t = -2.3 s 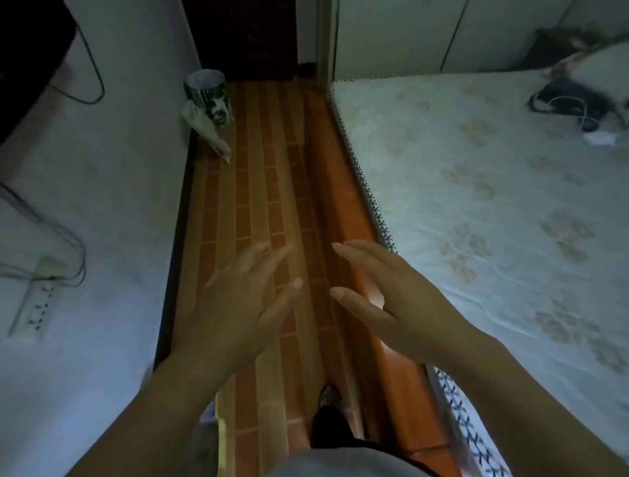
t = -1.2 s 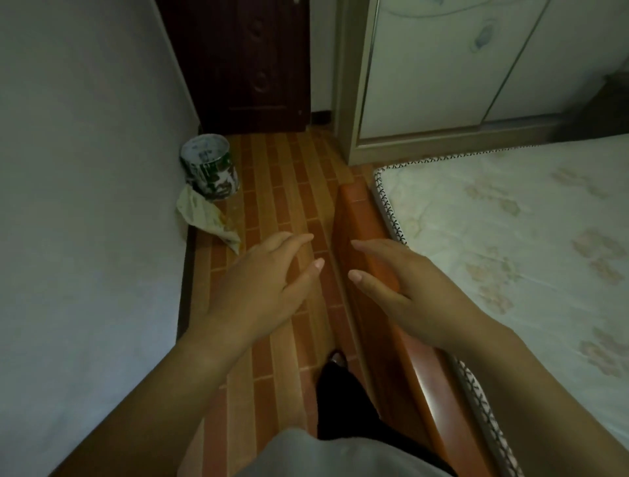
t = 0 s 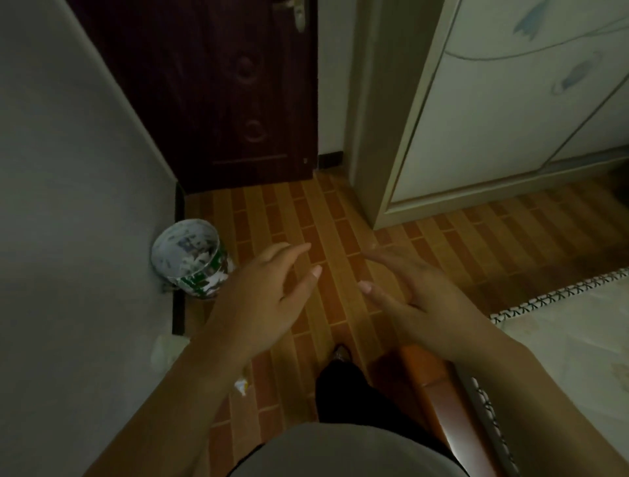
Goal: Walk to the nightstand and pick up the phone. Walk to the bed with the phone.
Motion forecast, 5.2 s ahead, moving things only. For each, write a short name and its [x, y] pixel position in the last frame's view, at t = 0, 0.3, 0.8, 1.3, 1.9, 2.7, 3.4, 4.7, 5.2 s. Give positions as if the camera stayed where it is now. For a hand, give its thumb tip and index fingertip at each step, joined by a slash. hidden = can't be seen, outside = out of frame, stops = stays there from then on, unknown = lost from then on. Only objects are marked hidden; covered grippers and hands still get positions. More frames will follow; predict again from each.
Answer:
left hand: [320, 267]/[314, 238] [395, 147]/[390, 138] [502, 74]/[498, 73] [607, 37]/[608, 41] outside outside outside outside outside
right hand: [366, 283]/[357, 246] [421, 155]/[417, 147] [526, 70]/[520, 77] outside outside outside outside outside outside

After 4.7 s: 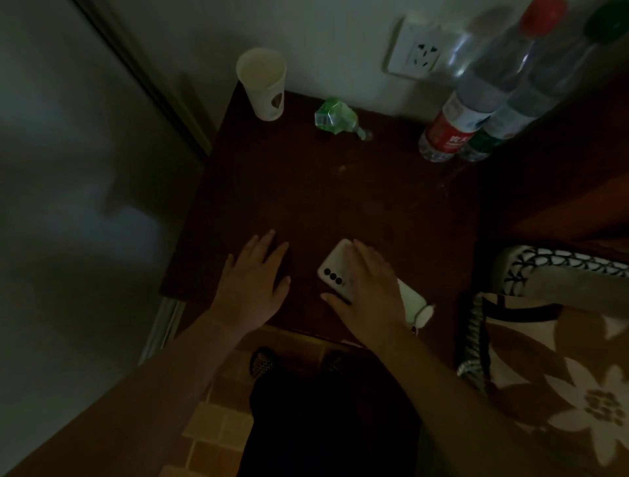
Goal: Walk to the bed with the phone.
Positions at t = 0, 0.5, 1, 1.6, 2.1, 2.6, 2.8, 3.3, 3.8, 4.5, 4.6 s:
pale green phone: [371, 285] [371, 288] [359, 266] hidden hidden hidden hidden hidden hidden hidden hidden
left hand: [290, 274]/[285, 238] [288, 274]/[285, 237] [277, 243]/[272, 192] unknown
right hand: [321, 292]/[349, 243] [321, 288]/[342, 245] [323, 272]/[346, 222] unknown

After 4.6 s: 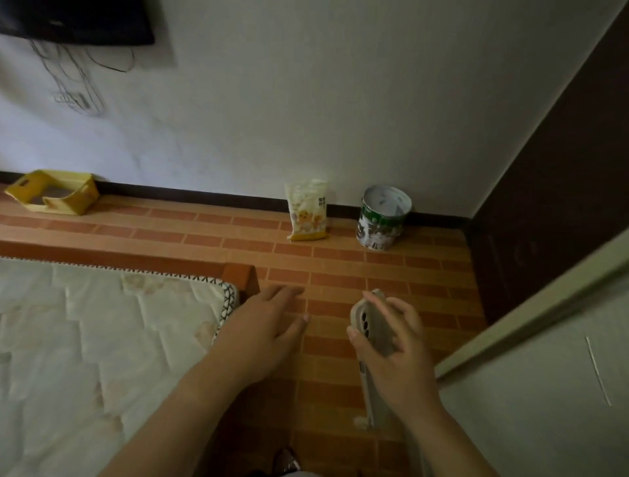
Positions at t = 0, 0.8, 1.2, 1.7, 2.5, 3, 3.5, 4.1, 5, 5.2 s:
pale green phone: [374, 349] [368, 130] [300, 107] [193, 68] [27, 57] outside outside outside outside outside
left hand: [310, 312]/[307, 279] [336, 131]/[332, 124] [276, 105]/[272, 100] [176, 77]/[168, 72] [14, 63]/[1, 65] outside outside outside outside outside
right hand: [352, 338]/[361, 296] [358, 123]/[361, 110] [288, 105]/[289, 92] [182, 67]/[179, 56] [15, 55]/[4, 50] outside outside outside outside outside

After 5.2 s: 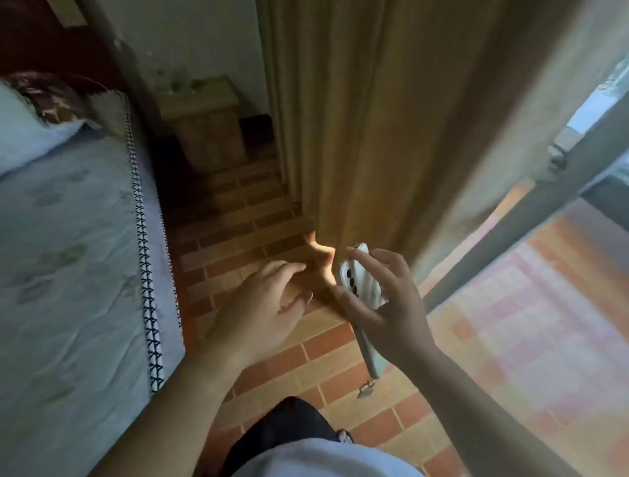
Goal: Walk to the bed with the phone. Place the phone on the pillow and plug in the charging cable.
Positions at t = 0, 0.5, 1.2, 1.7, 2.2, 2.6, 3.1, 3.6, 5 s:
pale green phone: [364, 305] [271, 142] [242, 52] [221, 23] outside outside outside [32, 3] [1, 64]
left hand: [312, 290]/[309, 259] [233, 133]/[231, 123] [219, 41]/[216, 40] [199, 14]/[195, 14] outside outside outside [18, 3]/[9, 3] outside
right hand: [338, 291]/[342, 251] [243, 114]/[249, 96] [223, 27]/[224, 13] outside outside outside outside outside [12, 74]/[7, 75]

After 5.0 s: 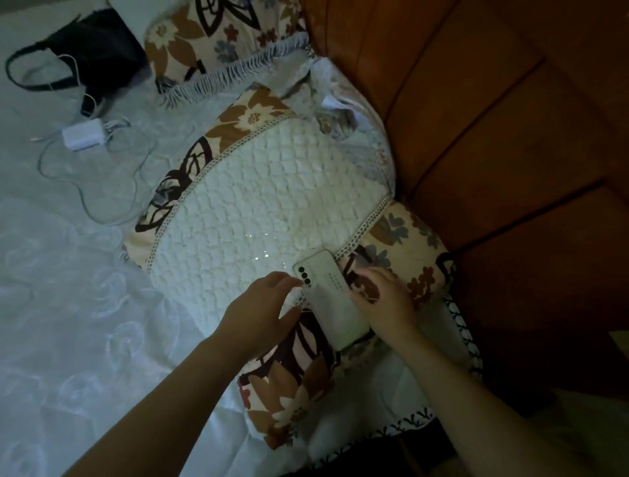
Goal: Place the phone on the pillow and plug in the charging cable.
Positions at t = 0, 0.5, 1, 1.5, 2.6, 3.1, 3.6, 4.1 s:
pale green phone: [332, 299] [335, 301] [334, 301] [333, 301] [329, 308] [326, 312] [320, 323] [303, 306]
white charging cable: hidden [367, 302] [385, 337] [379, 361] [387, 351] [382, 353] [378, 357] [364, 335]
left hand: [303, 304]/[305, 276] [343, 308]/[353, 274] [347, 331]/[370, 295] [327, 345]/[368, 307] [345, 355]/[368, 297] [341, 359]/[366, 300] [339, 368]/[361, 312] [326, 347]/[343, 291]
right hand: [349, 289]/[353, 270] [371, 302]/[371, 295] [393, 338]/[390, 333] [377, 359]/[377, 352] [381, 347]/[381, 339] [372, 348]/[374, 341] [369, 351]/[369, 346] [356, 330]/[356, 321]

